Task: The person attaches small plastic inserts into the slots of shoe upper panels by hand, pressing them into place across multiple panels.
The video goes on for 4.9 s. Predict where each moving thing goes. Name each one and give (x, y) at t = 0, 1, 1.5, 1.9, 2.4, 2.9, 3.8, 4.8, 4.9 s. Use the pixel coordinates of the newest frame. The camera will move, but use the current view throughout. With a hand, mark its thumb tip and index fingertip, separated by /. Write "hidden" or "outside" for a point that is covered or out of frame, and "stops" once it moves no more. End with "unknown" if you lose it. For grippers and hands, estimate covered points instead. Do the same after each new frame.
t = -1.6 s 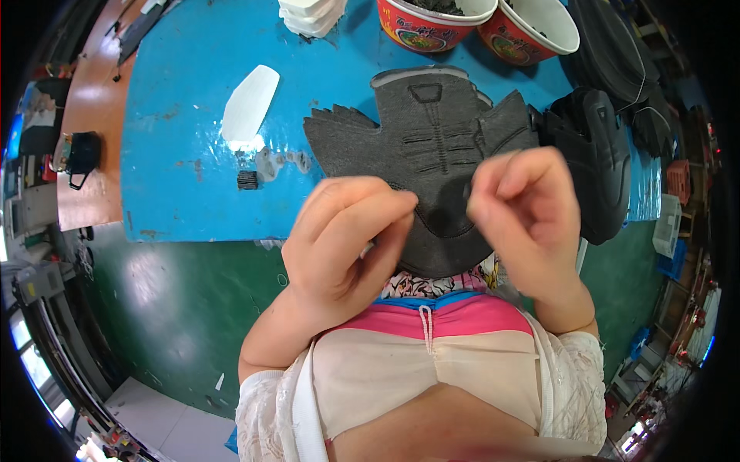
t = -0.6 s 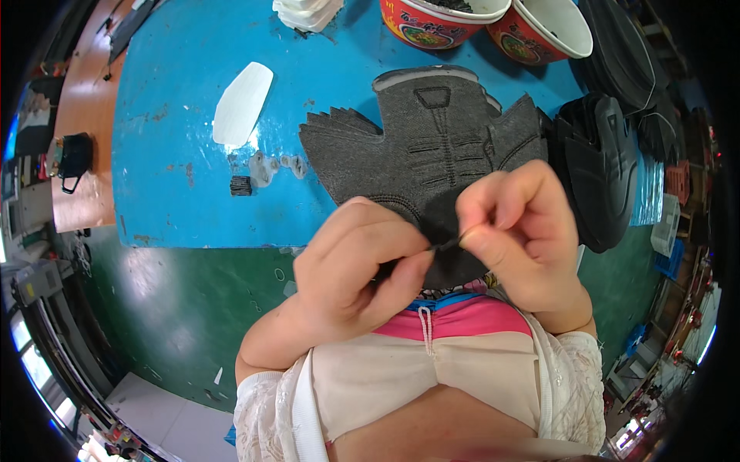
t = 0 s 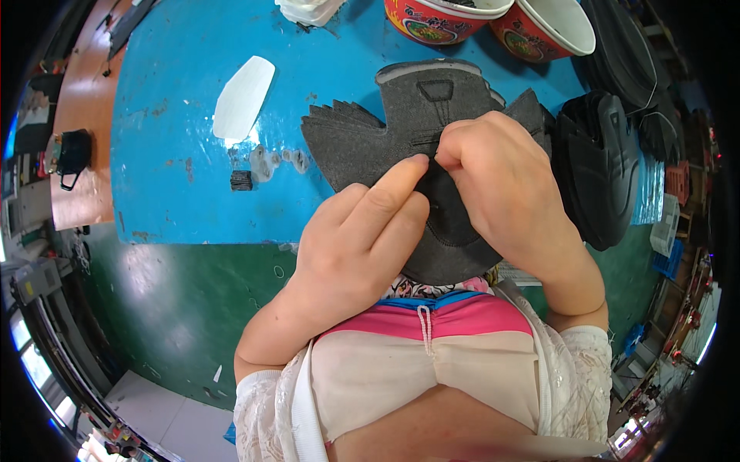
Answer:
left hand: (400, 219)/(410, 198) (393, 199)/(410, 189) (388, 198)/(402, 181) (326, 245)/(318, 241) (342, 230)/(347, 214) (303, 228)/(297, 223) (446, 283)/(434, 250) (467, 263)/(462, 244) (457, 257)/(456, 239)
right hand: (458, 165)/(454, 154) (471, 168)/(464, 156) (477, 148)/(457, 121) (513, 178)/(550, 144) (540, 178)/(551, 170) (680, 256)/(689, 264) (477, 271)/(495, 243) (485, 254)/(502, 238) (485, 250)/(501, 234)

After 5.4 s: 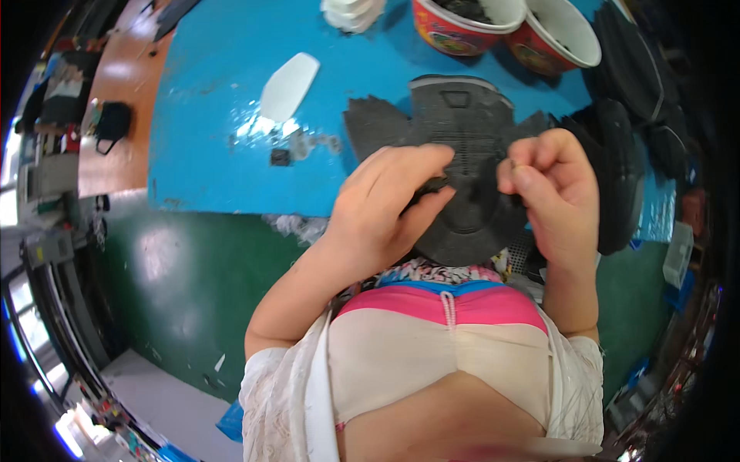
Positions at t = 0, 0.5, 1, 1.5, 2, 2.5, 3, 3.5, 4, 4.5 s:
bunch of black plastic inserts: (432, 186) (451, 201) (454, 206) (457, 211) (460, 217) (413, 185) (415, 184) (441, 236) (431, 219) hidden
thin black plastic insert: hidden hidden hidden hidden hidden hidden hidden (467, 227) (486, 145) (482, 153)
left hand: (443, 191)/(448, 164) (461, 203)/(468, 182) (453, 208)/(468, 194) (443, 197)/(462, 182) (458, 238)/(448, 213) (416, 195)/(413, 165) (416, 190)/(420, 174) (450, 230)/(465, 220) (442, 206)/(449, 196) (452, 195)/(476, 163)
right hand: (519, 176)/(540, 163) (511, 172)/(533, 166) (490, 168)/(497, 162) (507, 180)/(500, 159) (456, 237)/(472, 208) (444, 203)/(465, 183) (451, 203)/(475, 208) (473, 228)/(498, 213) (506, 153)/(518, 148) (496, 166)/(504, 158)

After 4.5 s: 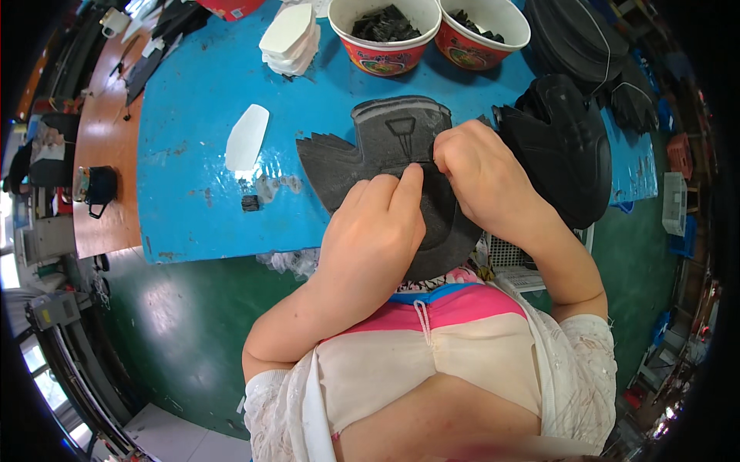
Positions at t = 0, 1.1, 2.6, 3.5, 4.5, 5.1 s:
left hand: (406, 208)/(419, 174) (404, 199)/(416, 163) (404, 236)/(398, 229) (364, 198)/(373, 180) (372, 199)/(385, 160) (375, 208)/(377, 183)
right hand: (444, 172)/(448, 162) (454, 168)/(446, 155) (413, 226)/(422, 206) (417, 154)/(422, 145) (434, 154)/(424, 140) (441, 180)/(440, 163)

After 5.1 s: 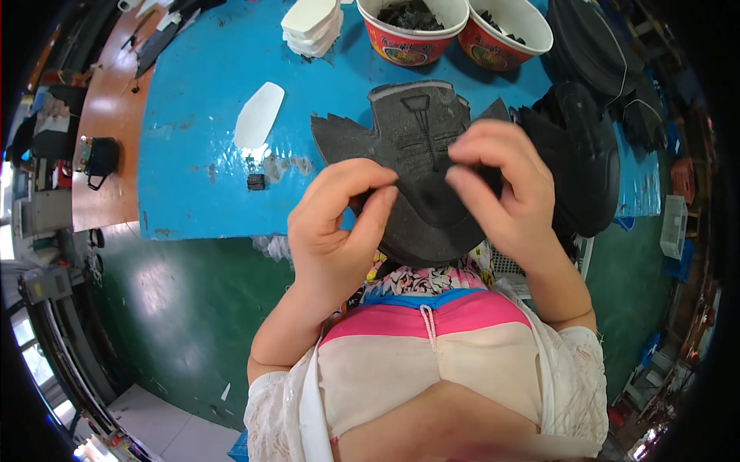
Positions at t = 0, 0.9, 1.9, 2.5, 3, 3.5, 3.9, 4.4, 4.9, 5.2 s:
small bunch of black plastic inserts: hidden hidden hidden hidden hidden hidden hidden (401, 237) (419, 228) (418, 229)
left hand: (387, 196)/(393, 169) (437, 249)/(446, 235) (386, 195)/(403, 177) (397, 194)/(404, 160) (393, 195)/(404, 156) (274, 155)/(269, 139) (262, 178)/(258, 154) (369, 235)/(385, 209) (416, 240)/(413, 215) (421, 249)/(432, 239)
right hand: (457, 173)/(459, 154) (442, 236)/(453, 214) (448, 155)/(458, 150) (431, 173)/(429, 159) (449, 168)/(439, 153) (464, 162)/(437, 150) (466, 149)/(448, 128) (427, 239)/(430, 216) (437, 229)/(448, 219) (442, 245)/(455, 230)

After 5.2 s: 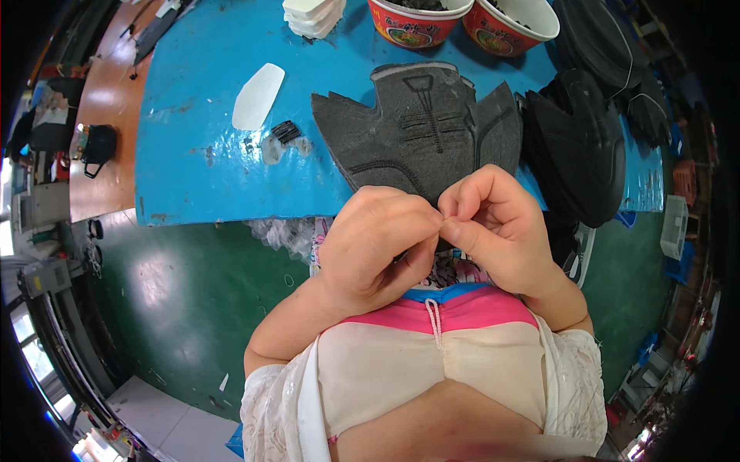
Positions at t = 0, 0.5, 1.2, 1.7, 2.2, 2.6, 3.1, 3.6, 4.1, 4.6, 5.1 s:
small bunch of black plastic inserts: (421, 209) (418, 210) (414, 211) (390, 185) hidden hidden hidden hidden hidden hidden hidden
thin black plastic insert: hidden hidden (439, 206) (426, 153) (425, 149) (425, 148) (420, 150) hidden hidden hidden hidden
thin black plastic insert: hidden hidden hidden hidden hidden hidden hidden hidden (444, 207) (467, 153) (461, 145)
left hand: (424, 231)/(436, 218) (399, 195)/(413, 173) (435, 219)/(433, 196) (403, 201)/(414, 185) (403, 211)/(418, 183) (402, 204)/(413, 179) (397, 189)/(409, 174) (441, 235)/(457, 217) (443, 217)/(448, 202) (420, 204)/(434, 190) (436, 211)/(448, 184)
right hand: (445, 226)/(459, 210) (446, 153)/(449, 145) (447, 203)/(475, 186) (447, 151)/(458, 143) (444, 151)/(441, 139) (452, 170)/(440, 147) (449, 165)/(438, 148) (460, 230)/(467, 207) (458, 212)/(472, 191) (484, 158)/(501, 152) (475, 148)/(480, 142)

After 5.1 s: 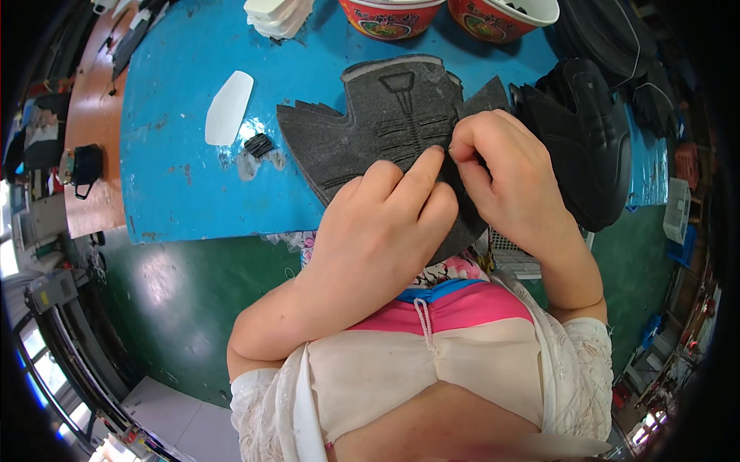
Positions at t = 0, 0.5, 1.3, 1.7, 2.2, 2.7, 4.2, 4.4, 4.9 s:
grey shoe upper panel: (407, 152) (407, 152) (407, 152) (407, 152) (407, 152) (407, 152) (414, 165) (405, 166) (405, 166)
small bunch of black plastic inserts: hidden hidden hidden hidden (297, 221) (308, 228) hidden hidden (392, 206)
left hand: (420, 224)/(432, 195) (415, 211)/(427, 188) (380, 207)/(387, 187) (385, 200)/(394, 182) (259, 201)/(310, 184) (246, 199)/(318, 191) (401, 197)/(429, 184) (391, 198)/(420, 179) (380, 204)/(416, 176)
right hand: (462, 152)/(468, 148) (470, 160)/(456, 146) (440, 169)/(418, 153) (443, 165)/(424, 149) (471, 142)/(466, 124) (462, 132)/(464, 119) (464, 162)/(465, 153) (468, 190)/(489, 176) (407, 223)/(407, 212)

